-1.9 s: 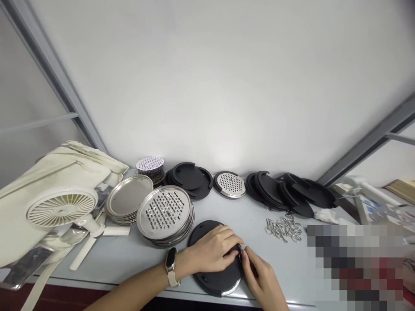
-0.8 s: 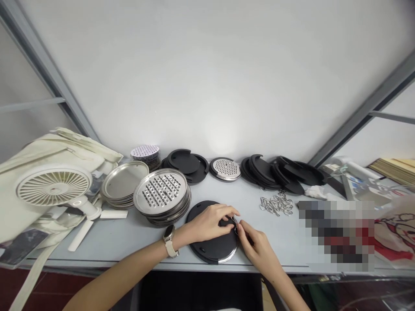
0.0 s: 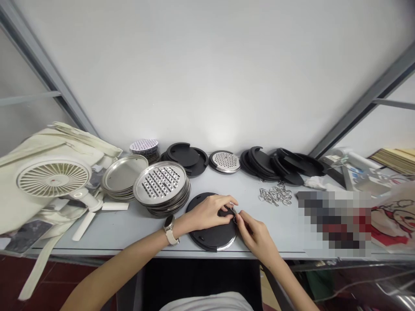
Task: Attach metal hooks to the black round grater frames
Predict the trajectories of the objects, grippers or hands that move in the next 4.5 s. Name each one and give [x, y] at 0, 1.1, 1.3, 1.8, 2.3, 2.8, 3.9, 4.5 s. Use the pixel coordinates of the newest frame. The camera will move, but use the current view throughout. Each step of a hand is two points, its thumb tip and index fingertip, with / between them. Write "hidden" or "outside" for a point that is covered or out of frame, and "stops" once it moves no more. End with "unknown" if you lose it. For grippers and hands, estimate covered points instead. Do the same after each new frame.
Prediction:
left hand: [230, 217]/[240, 207] [230, 219]/[238, 196] [230, 219]/[238, 196] [230, 215]/[238, 198] [231, 214]/[239, 201] [231, 214]/[240, 204] stops

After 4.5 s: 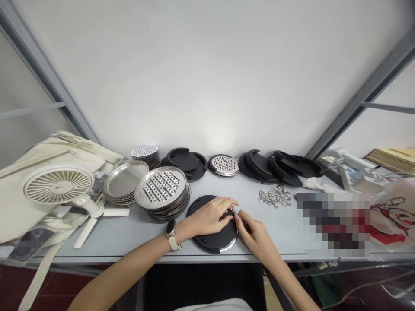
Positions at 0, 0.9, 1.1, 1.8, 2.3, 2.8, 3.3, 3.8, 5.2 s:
left hand: [232, 217]/[241, 207] [233, 216]/[234, 213] [233, 217]/[234, 214] [232, 217]/[237, 215] [233, 216]/[238, 214] [232, 216]/[238, 215] [232, 216]/[237, 213] [233, 218]/[236, 212] [233, 217]/[233, 212]
right hand: [235, 219]/[243, 229] [236, 219]/[243, 231] [236, 219]/[246, 232] [236, 218]/[241, 231] [235, 218]/[237, 221] [235, 219]/[235, 225] [236, 220]/[238, 228] [236, 218]/[239, 228] [236, 218]/[242, 230]

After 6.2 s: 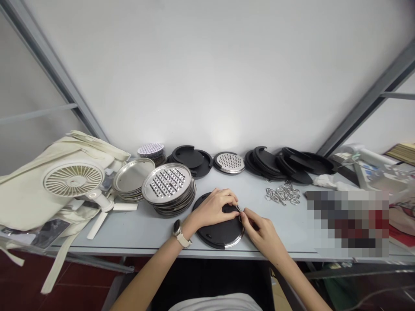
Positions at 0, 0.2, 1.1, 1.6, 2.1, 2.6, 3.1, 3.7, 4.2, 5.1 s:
left hand: [239, 213]/[235, 211] [239, 213]/[235, 211] [239, 214]/[236, 210] [239, 215]/[238, 211] [240, 217]/[239, 210] [238, 214]/[239, 207] [239, 213]/[243, 208] [238, 213]/[246, 209] [238, 213]/[248, 204] [238, 211]/[249, 207]

